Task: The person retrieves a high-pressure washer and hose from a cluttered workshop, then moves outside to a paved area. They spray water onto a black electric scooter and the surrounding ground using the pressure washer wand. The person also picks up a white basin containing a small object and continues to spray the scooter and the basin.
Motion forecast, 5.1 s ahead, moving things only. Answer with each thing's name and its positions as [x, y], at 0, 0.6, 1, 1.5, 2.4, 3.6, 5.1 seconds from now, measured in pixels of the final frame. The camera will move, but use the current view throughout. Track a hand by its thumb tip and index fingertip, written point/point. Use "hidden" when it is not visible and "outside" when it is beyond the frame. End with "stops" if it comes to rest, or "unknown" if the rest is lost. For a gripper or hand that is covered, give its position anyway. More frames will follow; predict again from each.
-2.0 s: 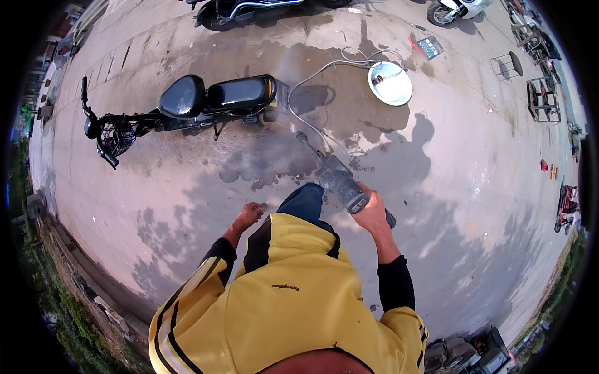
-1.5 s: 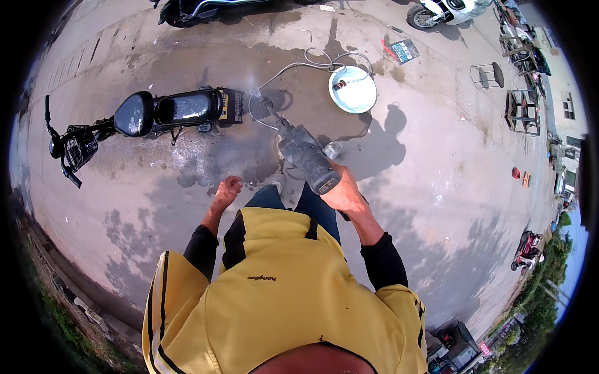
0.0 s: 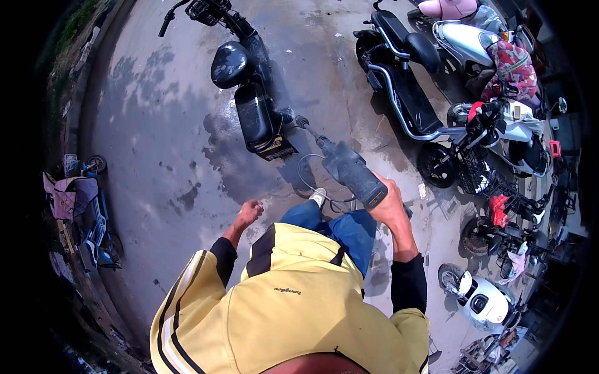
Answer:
cordless pressure washer gun: [351, 172] [353, 107] [375, 75] [398, 64] [382, 70] [339, 43] [377, 108]
grey hose with intake filter: [301, 173] [326, 166] [354, 133] [386, 115] [407, 184] [404, 181] [388, 169]
left hand: [259, 207]/[261, 208] [269, 241]/[270, 242] [310, 220]/[311, 219] [371, 230]/[370, 233] [401, 251]/[402, 249] [417, 238]/[418, 237] [424, 230]/[424, 229]
right hand: [360, 194]/[364, 179] [368, 132]/[367, 114] [391, 92]/[387, 79] [415, 79]/[411, 68] [395, 96]/[393, 92] [354, 59]/[349, 55] [394, 112]/[387, 105]

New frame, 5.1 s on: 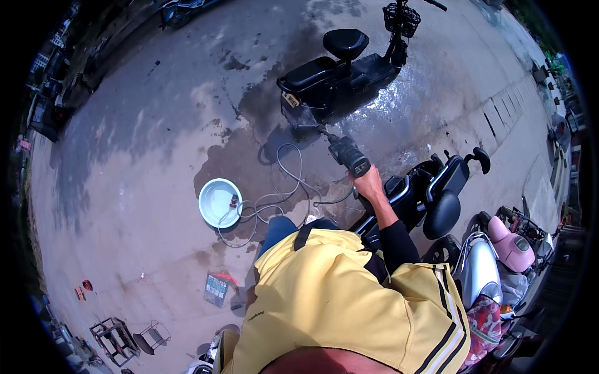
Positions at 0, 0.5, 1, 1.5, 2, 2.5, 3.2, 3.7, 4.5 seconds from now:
cordless pressure washer gun: [347, 154] [367, 145] [359, 146] [361, 116] [308, 45] [295, 15] [242, 12] [221, 17] [210, 36]
grey hose with intake filter: [292, 187] [295, 186] [293, 176] [276, 137] [240, 76] [228, 58] [227, 30] [227, 14] [231, 37]
left hand: [257, 278]/[258, 279] [256, 279]/[256, 280] [241, 264]/[246, 266] [211, 217]/[214, 219] [154, 159]/[157, 159] [162, 120]/[164, 120] [175, 66]/[177, 68] [194, 24]/[195, 24] [195, 25]/[195, 26]
right hand: [351, 173]/[357, 167] [354, 162]/[359, 162] [359, 161]/[366, 159] [350, 130]/[358, 129] [293, 57]/[304, 52] [286, 26]/[295, 22] [230, 17]/[237, 16] [206, 22]/[210, 20] [198, 39]/[201, 40]

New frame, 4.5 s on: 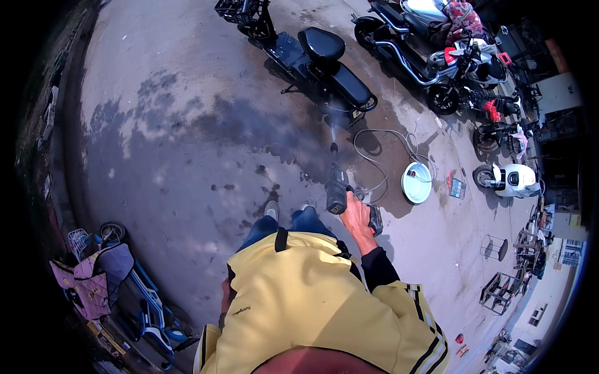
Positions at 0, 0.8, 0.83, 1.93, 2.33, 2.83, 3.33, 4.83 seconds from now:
cordless pressure washer gun: [337, 188] [302, 165] [300, 163] [272, 110] [290, 93] [358, 205] [429, 285] [393, 275]
grey hose with intake filter: [379, 133] [363, 139] [361, 140] [376, 139] [391, 150] [400, 148] [414, 161] [381, 214]
left hand: [230, 272]/[232, 271] [212, 259]/[214, 258] [213, 261]/[216, 260] [218, 248]/[218, 248] [215, 242]/[217, 244] [214, 229]/[213, 233] [300, 184]/[300, 183] [394, 184]/[390, 183]
right hand: [344, 206]/[349, 197] [310, 182]/[318, 173] [309, 180]/[316, 170] [284, 132]/[294, 115] [295, 125]/[301, 110] [348, 223]/[357, 216] [417, 288]/[421, 288] [392, 270]/[391, 272]

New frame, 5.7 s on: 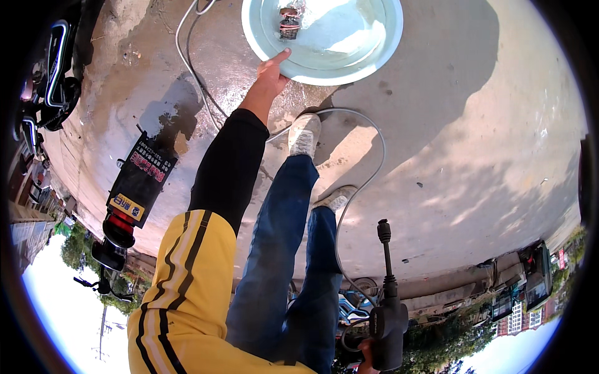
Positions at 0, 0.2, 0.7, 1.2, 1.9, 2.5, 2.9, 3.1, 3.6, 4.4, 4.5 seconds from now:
cordless pressure washer gun: [388, 327] [390, 326] [401, 332] [386, 367] [239, 350] [193, 325] [176, 322] [176, 322] [174, 321] [158, 321] [157, 318]
white plastic basin: [322, 33] [321, 34] [286, 110] [232, 285] [241, 324] [229, 319] [216, 313] [209, 312] [194, 310] [168, 300] [165, 299]
grey hose with intake filter: [351, 111] [343, 111] [219, 160] [154, 269] [210, 325] [202, 315] [190, 316] [186, 316] [178, 314] [158, 309] [157, 309]
left hand: [287, 51]/[284, 53] [291, 63]/[287, 59] [285, 144]/[283, 136] [259, 278]/[256, 268] [268, 322]/[264, 315] [254, 320]/[252, 314] [239, 316]/[238, 310] [230, 314]/[228, 308] [212, 308]/[210, 304] [181, 298]/[178, 293] [177, 296]/[174, 291]
right hand: [369, 336]/[372, 335] [369, 338]/[373, 336] [381, 346]/[386, 343] [376, 370]/[382, 369] [254, 352]/[256, 351] [203, 327]/[201, 326] [187, 325]/[181, 323] [183, 325]/[178, 323] [181, 323]/[176, 322] [163, 321]/[161, 321] [163, 320]/[161, 320]

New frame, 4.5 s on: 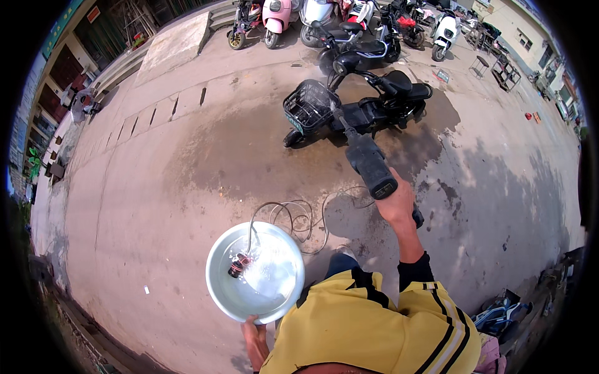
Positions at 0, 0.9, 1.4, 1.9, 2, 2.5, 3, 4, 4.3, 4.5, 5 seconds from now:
cordless pressure washer gun: [368, 164] [306, 131] [271, 170] [243, 173] [248, 168] [253, 163] [231, 159] [235, 127] [246, 116] [255, 109] [255, 101]
white plastic basin: [256, 272] [210, 234] [197, 203] [188, 184] [187, 180] [187, 168] [188, 150] [177, 129] [183, 120] [188, 115] [199, 99]
grey hose with intake filter: [298, 213] [234, 176] [218, 168] [211, 151] [215, 148] [228, 140] [226, 137] [222, 131] [228, 123] [231, 122] [232, 113]
left hand: [256, 315]/[248, 305] [194, 272]/[193, 261] [171, 229]/[176, 221] [161, 207]/[167, 198] [161, 204]/[166, 195] [160, 189]/[165, 182] [159, 163]/[166, 159] [150, 141]/[156, 138] [155, 132]/[161, 130] [161, 126]/[167, 124] [172, 103]/[178, 103]
right hand: [379, 186]/[387, 170] [298, 156]/[314, 144] [262, 188]/[275, 180] [238, 195]/[250, 185] [239, 190]/[253, 183] [243, 179]/[254, 175] [224, 172]/[233, 171] [230, 134]/[237, 134] [241, 124]/[247, 123] [248, 117]/[253, 117] [245, 108]/[251, 109]

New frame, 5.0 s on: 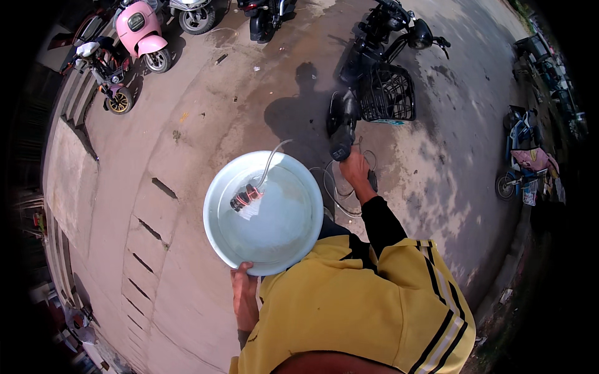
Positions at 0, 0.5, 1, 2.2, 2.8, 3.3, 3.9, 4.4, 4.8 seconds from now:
cordless pressure washer gun: [343, 140] [342, 153] [345, 112] [262, 33] [273, 37] [250, 47] [262, 39] [281, 41] [287, 13]
white plastic basin: [263, 213] [222, 179] [204, 134] [192, 63] [197, 41] [198, 31] [203, 24] [214, 23] [218, 25]
grey hose with intake filter: [328, 178] [304, 158] [271, 115] [223, 48] [242, 47] [239, 41] [244, 36] [258, 38] [258, 28]
left hand: [250, 264]/[243, 251] [199, 225]/[197, 212] [173, 171]/[176, 159] [157, 80]/[166, 77] [164, 55]/[172, 55] [166, 39]/[174, 41] [171, 29]/[178, 30] [181, 29]/[189, 30] [185, 32]/[193, 32]
right hand: [345, 158]/[349, 152] [339, 175]/[351, 166] [331, 134]/[344, 129] [249, 49]/[261, 43] [265, 49]/[275, 45] [240, 56]/[250, 54] [250, 49]/[261, 46] [270, 51]/[280, 49] [277, 25]/[289, 21]

